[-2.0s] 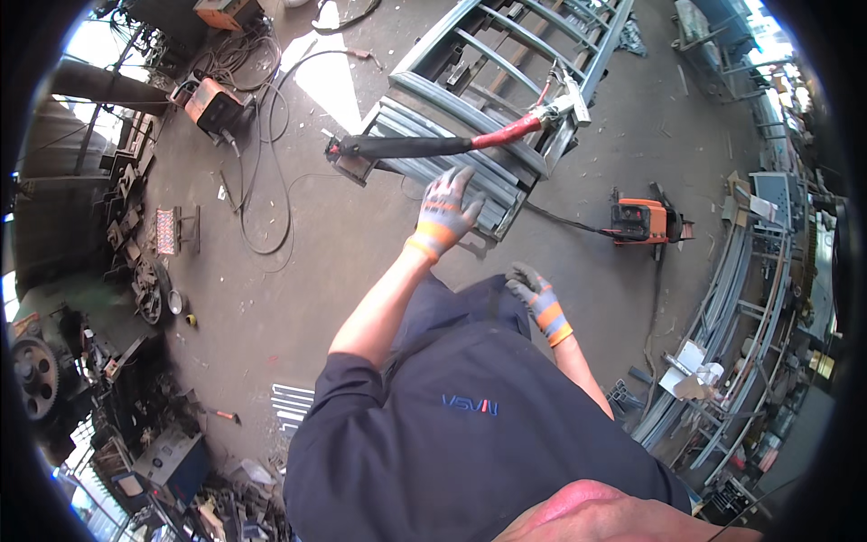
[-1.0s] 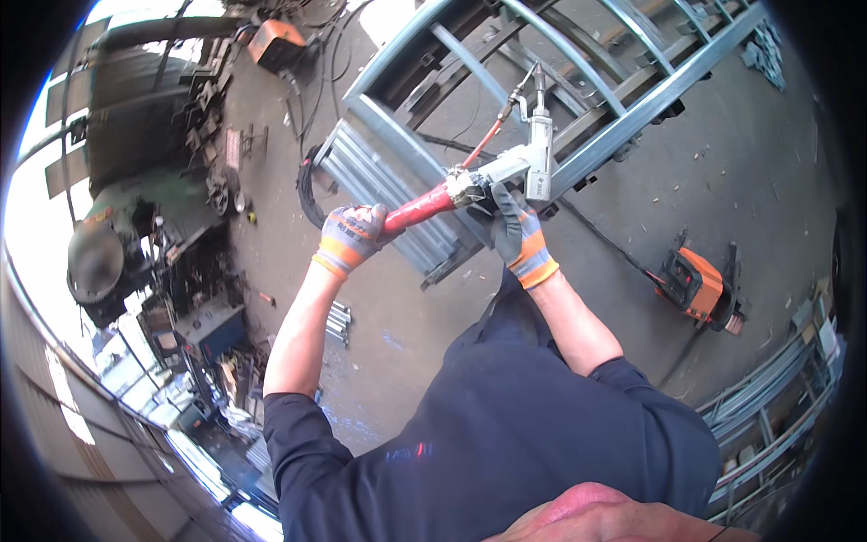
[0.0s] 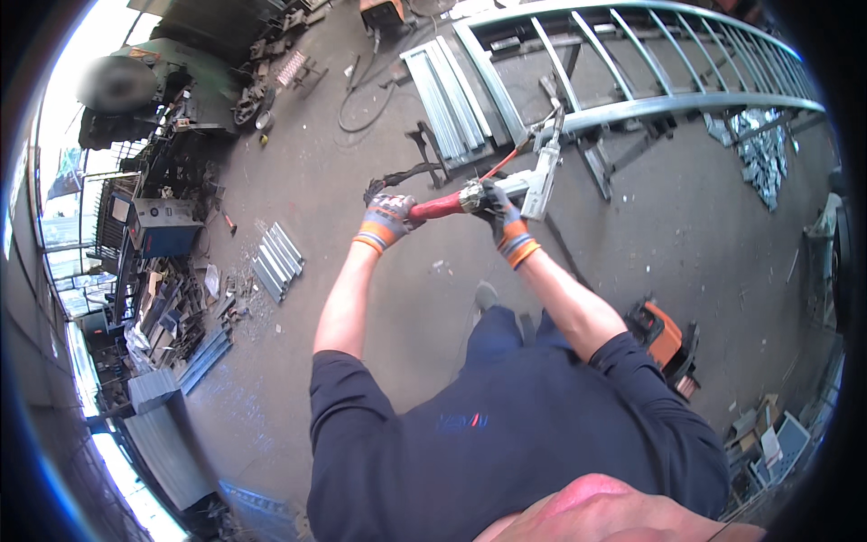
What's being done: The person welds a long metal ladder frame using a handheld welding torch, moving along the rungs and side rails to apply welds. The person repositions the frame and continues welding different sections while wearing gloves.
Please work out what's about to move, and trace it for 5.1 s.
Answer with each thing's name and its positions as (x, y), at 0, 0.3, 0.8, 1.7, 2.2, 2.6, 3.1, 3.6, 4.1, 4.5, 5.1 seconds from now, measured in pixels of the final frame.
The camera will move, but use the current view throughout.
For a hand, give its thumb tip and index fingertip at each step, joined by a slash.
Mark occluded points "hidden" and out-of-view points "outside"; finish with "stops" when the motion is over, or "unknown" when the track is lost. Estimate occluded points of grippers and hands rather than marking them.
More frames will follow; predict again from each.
handheld welding torch with red and black hose: (522, 183) (636, 235) hidden hidden hidden hidden hidden (577, 21) (570, 23) stops
left hand: (422, 224)/(410, 211) (516, 286)/(516, 268) (570, 252)/(568, 218) (550, 69)/(533, 74) (538, 83)/(524, 88) (548, 81)/(532, 85) (542, 69)/(532, 74) stops
right hand: (490, 186)/(475, 183) (607, 241)/(595, 232) unknown

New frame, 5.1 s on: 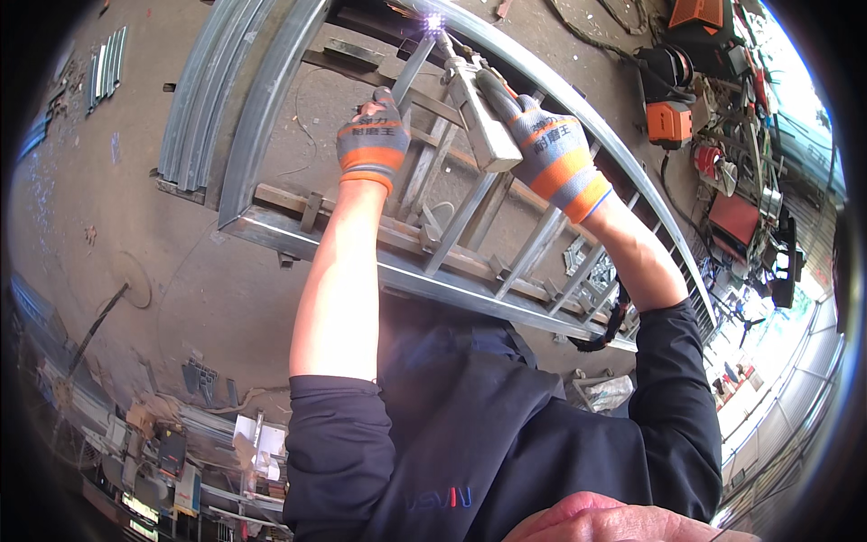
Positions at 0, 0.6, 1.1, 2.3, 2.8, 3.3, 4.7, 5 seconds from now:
handheld welding torch with red and black hose: (482, 119) (489, 121) (496, 123) (573, 193) (573, 190) (576, 192) (574, 184) (581, 186)
left hand: (396, 117)/(382, 107) (396, 127)/(380, 101) (395, 118)/(381, 107) (465, 163)/(451, 153) (479, 165)/(469, 159) (504, 133)/(479, 98) (505, 126)/(488, 100) (504, 126)/(487, 102)
right hand: (512, 144)/(492, 82) (513, 144)/(490, 75) (521, 144)/(499, 80) (583, 214)/(578, 167) (587, 213)/(578, 165) (587, 213)/(584, 168) (586, 206)/(579, 156) (582, 209)/(583, 154)

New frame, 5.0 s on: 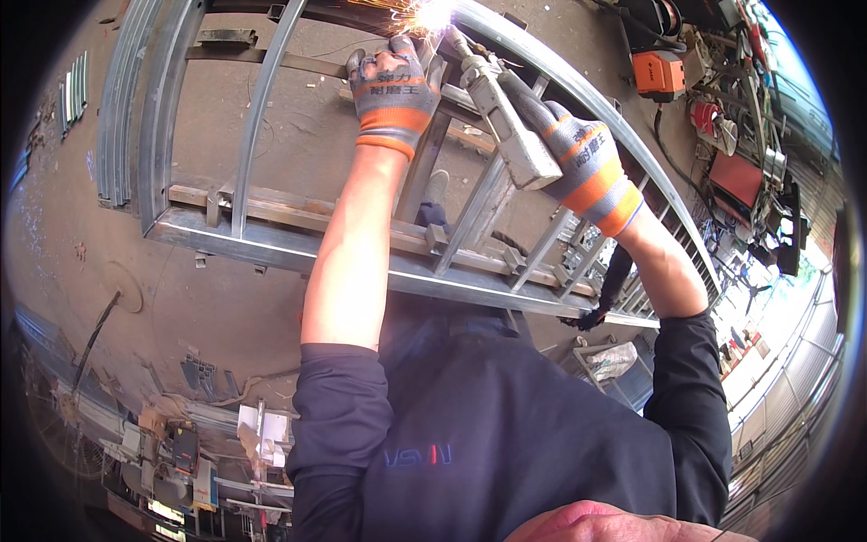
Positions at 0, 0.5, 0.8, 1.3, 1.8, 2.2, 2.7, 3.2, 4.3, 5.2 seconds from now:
handheld welding torch with red and black hose: (511, 127) (518, 129) (522, 130) (716, 187) (651, 185) (597, 178) (593, 170) (589, 172) (594, 176) (627, 219)
left hand: (426, 74)/(398, 50) (428, 76)/(397, 50) (433, 73)/(397, 51) (430, 68)/(399, 43) (519, 121)/(488, 80) (506, 109)/(485, 81) (507, 116)/(484, 78) (506, 116)/(482, 74) (503, 112)/(484, 80) (545, 191)/(529, 183)
right hand: (522, 158)/(503, 83) (531, 155)/(511, 81) (539, 161)/(519, 88) (692, 239)/(676, 203) (655, 210)/(664, 180) (603, 180)/(602, 136) (603, 181)/(594, 130) (599, 185)/(593, 129) (604, 190)/(598, 134) (639, 235)/(641, 201)

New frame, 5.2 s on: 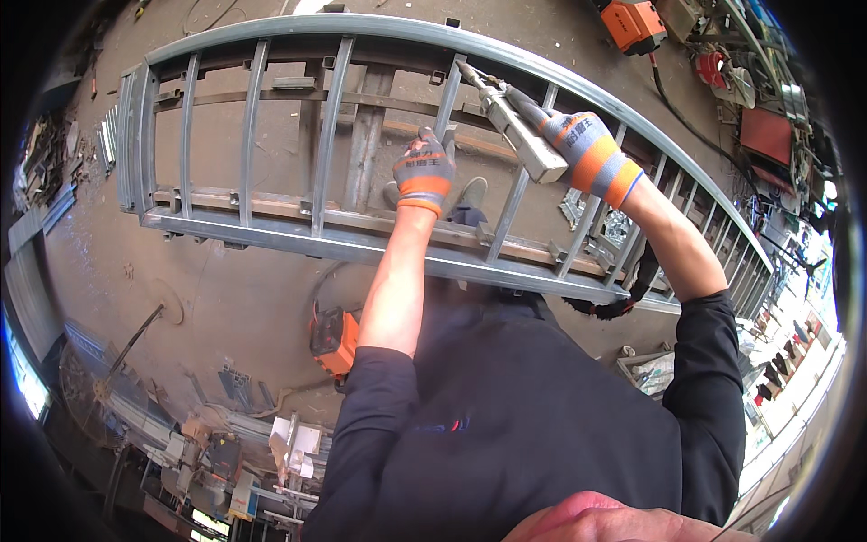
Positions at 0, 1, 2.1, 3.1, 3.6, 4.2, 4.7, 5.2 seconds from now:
handheld welding torch with red and black hose: (523, 137) (537, 142) (567, 151) (567, 345) (575, 347) (586, 323) (587, 325) (564, 317)
left hand: (449, 146)/(427, 142) (453, 142)/(428, 133) (446, 127)/(415, 90) (421, 148)/(397, 116) (432, 207)/(419, 183) (447, 213)/(428, 176) (446, 211)/(427, 190) (418, 200)/(393, 173)
right hand: (555, 155)/(529, 108) (559, 168)/(551, 130) (581, 176)/(576, 136) (561, 352)/(600, 327) (552, 355)/(572, 343) (562, 328)/(596, 305) (582, 335)/(589, 307) (554, 324)/(587, 298)

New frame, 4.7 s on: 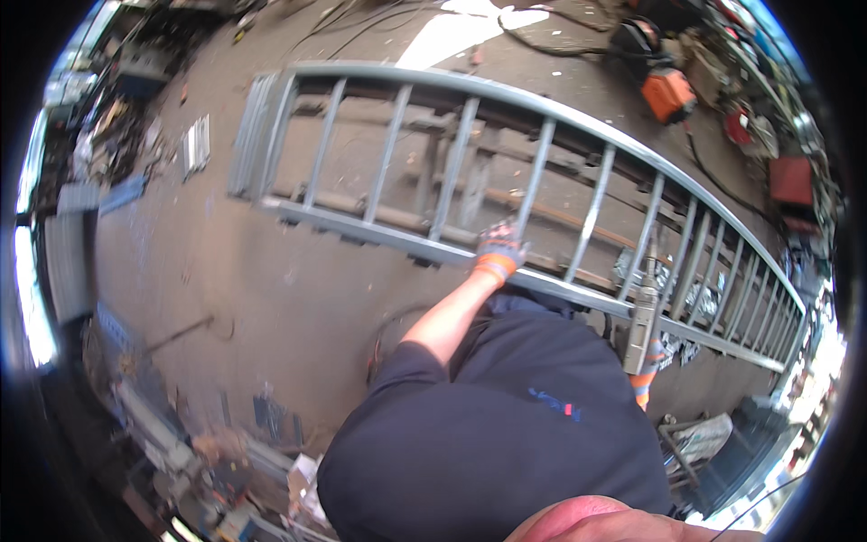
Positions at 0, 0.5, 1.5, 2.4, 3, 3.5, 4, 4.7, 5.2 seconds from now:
handheld welding torch with red and black hose: (641, 331) (623, 321) (629, 323) (651, 326) (646, 328) (641, 330) (634, 325) (634, 334) (636, 337)
left hand: (525, 245)/(510, 229) (503, 236)/(483, 213) (504, 239)/(497, 233) (513, 238)/(495, 221) (513, 238)/(495, 219) (509, 241)/(493, 226) (506, 236)/(487, 220) (510, 220)/(485, 217) (520, 189)/(499, 183)
right hand: (637, 339)/(641, 316) (614, 328)/(639, 303) (616, 339)/(629, 331) (635, 328)/(664, 303) (631, 332)/(657, 308) (627, 340)/(641, 324) (625, 335)/(641, 319) (624, 335)/(653, 310) (624, 338)/(654, 312)

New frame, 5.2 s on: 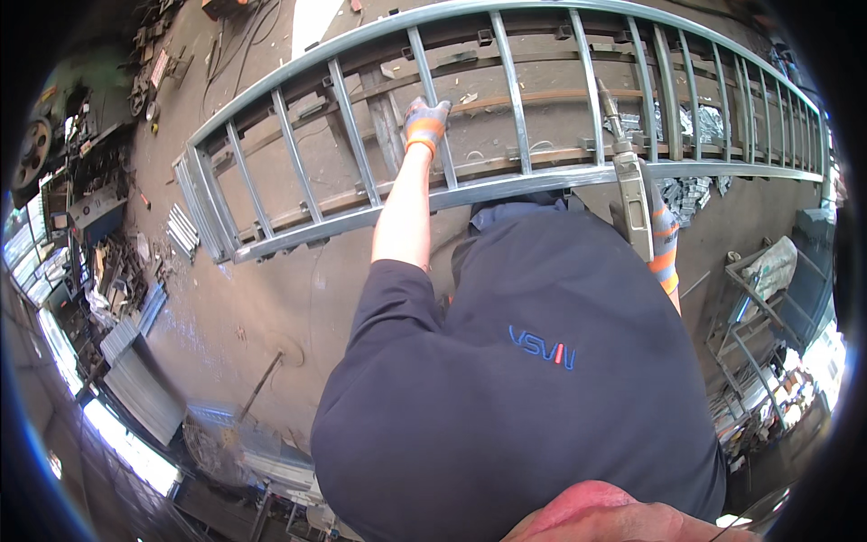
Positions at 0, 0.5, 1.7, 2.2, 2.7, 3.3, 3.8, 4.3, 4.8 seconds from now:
handheld welding torch with red and black hose: (633, 203) (641, 201) (645, 207) (613, 195) (619, 195) (647, 198) stops
left hand: (448, 102)/(428, 107) (442, 99)/(429, 105) (446, 96)/(438, 102) (429, 91)/(426, 98) (432, 90)/(429, 100) (444, 95)/(432, 104) stops

